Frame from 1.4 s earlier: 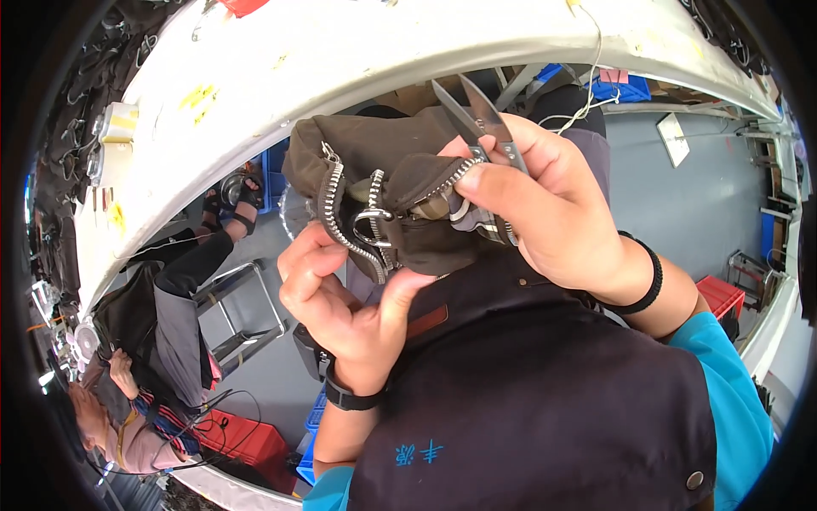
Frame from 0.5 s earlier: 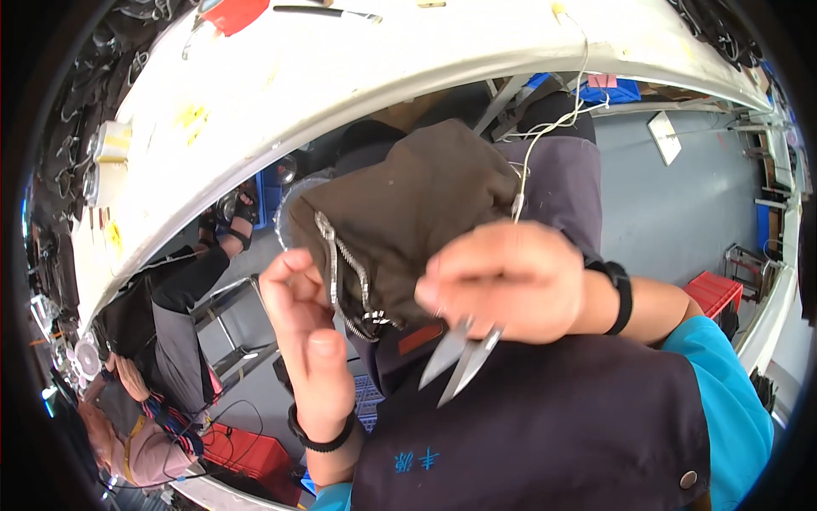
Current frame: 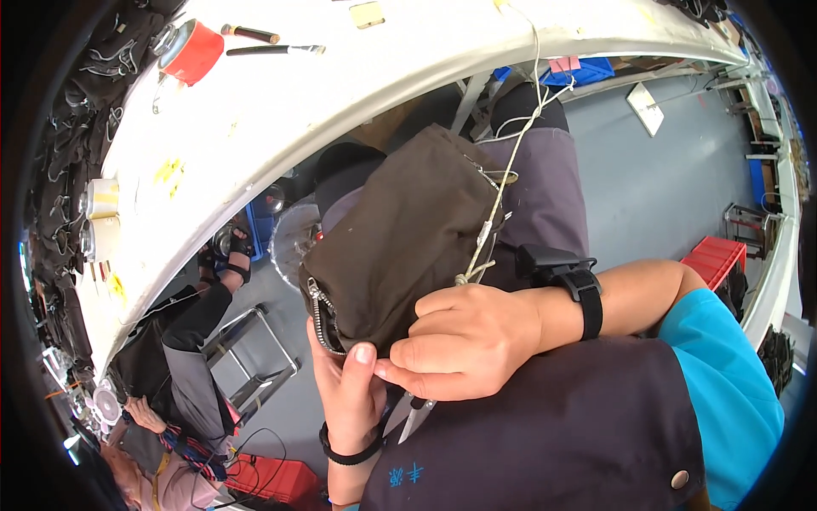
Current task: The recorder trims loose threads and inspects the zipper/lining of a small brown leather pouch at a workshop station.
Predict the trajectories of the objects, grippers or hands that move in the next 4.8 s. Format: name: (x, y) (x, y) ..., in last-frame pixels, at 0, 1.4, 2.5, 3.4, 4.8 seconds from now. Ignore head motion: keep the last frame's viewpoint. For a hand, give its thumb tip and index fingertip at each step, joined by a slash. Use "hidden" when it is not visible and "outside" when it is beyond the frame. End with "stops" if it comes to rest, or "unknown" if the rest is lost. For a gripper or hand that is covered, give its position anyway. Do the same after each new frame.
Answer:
brown zippered pouch: (402, 236) (377, 260) (349, 252) (361, 304) (407, 264)
metal thread snips: (420, 409) (455, 200) (471, 331) (407, 204) (543, 287)
left hand: (364, 341)/(336, 291) (337, 355)/(319, 291) (319, 315)/(341, 264) (408, 389)/(400, 291) (433, 358)/(412, 279)
right hand: (406, 366)/(414, 360) (432, 232)/(446, 240) (447, 310)/(430, 304) (398, 217)/(381, 256) (545, 317)/(539, 285)

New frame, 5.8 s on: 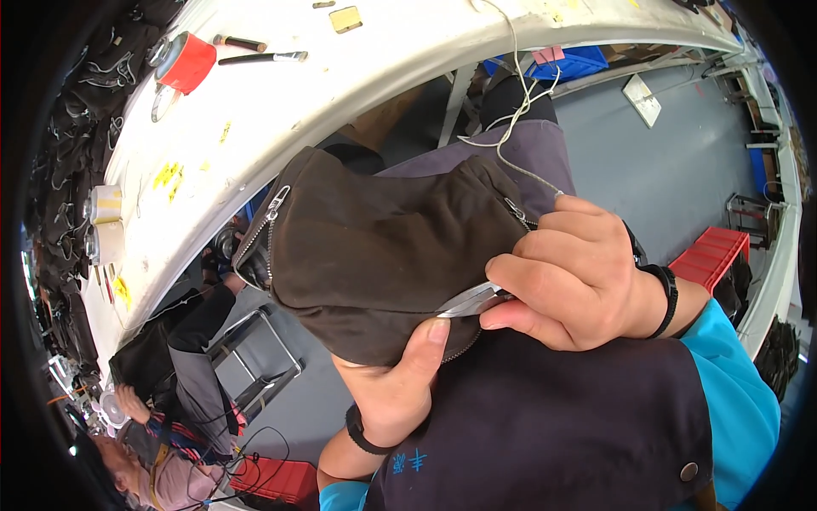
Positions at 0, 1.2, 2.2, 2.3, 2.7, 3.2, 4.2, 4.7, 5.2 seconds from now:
brown zippered pouch: (380, 253) (367, 261) (383, 263) (376, 258) (366, 272) (374, 271) (390, 282) (400, 275) (404, 268)
metal thread snips: (485, 296) (518, 265) (570, 243) (541, 272) (474, 354) (474, 292) (433, 290) (427, 293) (410, 300)
left hand: (431, 328)/(390, 271) (476, 318)/(465, 288) (353, 322)/(333, 333) (376, 324)/(358, 334) (395, 348)/(358, 374) (391, 339)/(376, 327) (340, 361)/(387, 355) (342, 325)/(384, 332) (378, 349)/(368, 333)
right hand: (483, 326)/(500, 268) (493, 337)/(473, 257) (514, 305)/(544, 270) (472, 345)/(514, 288) (418, 331)/(460, 315) (429, 341)/(458, 312) (415, 366)/(416, 338) (415, 358)/(417, 351) (404, 361)/(409, 353)

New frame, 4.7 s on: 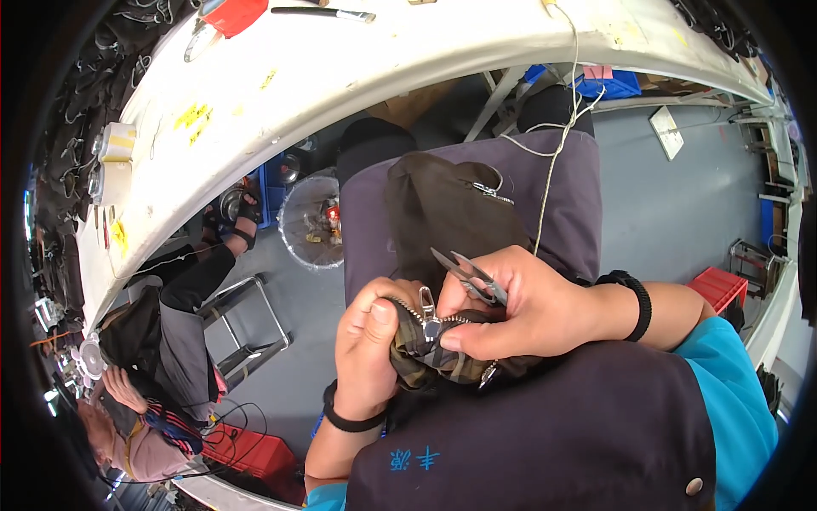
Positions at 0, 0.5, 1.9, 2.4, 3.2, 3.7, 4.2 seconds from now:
metal thread snips: (472, 278) (449, 284) (443, 267) (438, 275) (435, 267) (434, 267) (451, 249)
left hand: (376, 300)/(415, 314) (408, 331)/(403, 312) (399, 306)/(390, 293) (396, 312)/(399, 303) (401, 302)/(397, 300) (397, 302)/(394, 300) (284, 261)/(293, 259)
right hand: (451, 345)/(453, 337) (436, 347)/(439, 339) (428, 326)/(424, 320) (426, 328)/(422, 325) (422, 318)/(412, 318) (425, 319)/(417, 319) (435, 293)/(434, 297)

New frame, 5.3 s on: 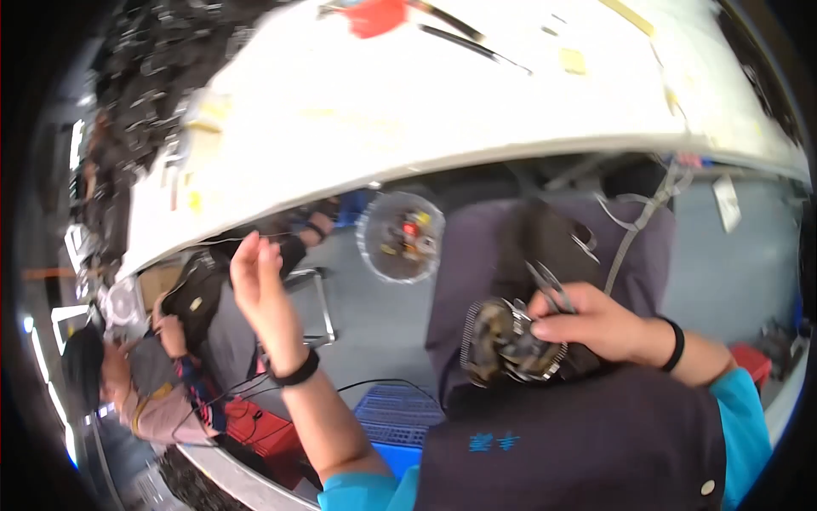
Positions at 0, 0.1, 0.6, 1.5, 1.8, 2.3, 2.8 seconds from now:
brown zippered pouch: (536, 294) (545, 290) (557, 262) (547, 305) (573, 301) (622, 304) (585, 292)
metal thread snips: (551, 291) (558, 292) (565, 385) (621, 275) (658, 255) (679, 211) (713, 359)
left hand: (262, 259)/(253, 244) (367, 365)/(393, 338) (524, 374)/(529, 308) (476, 336)/(505, 278) (531, 378)/(537, 304) (579, 375)/(546, 269) (559, 313)/(517, 305)
right hand: (532, 332)/(529, 333) (534, 337)/(528, 331) (562, 345)/(559, 325) (584, 290)/(582, 275) (628, 268)/(612, 271) (673, 223)/(642, 220) (637, 415)/(675, 329)

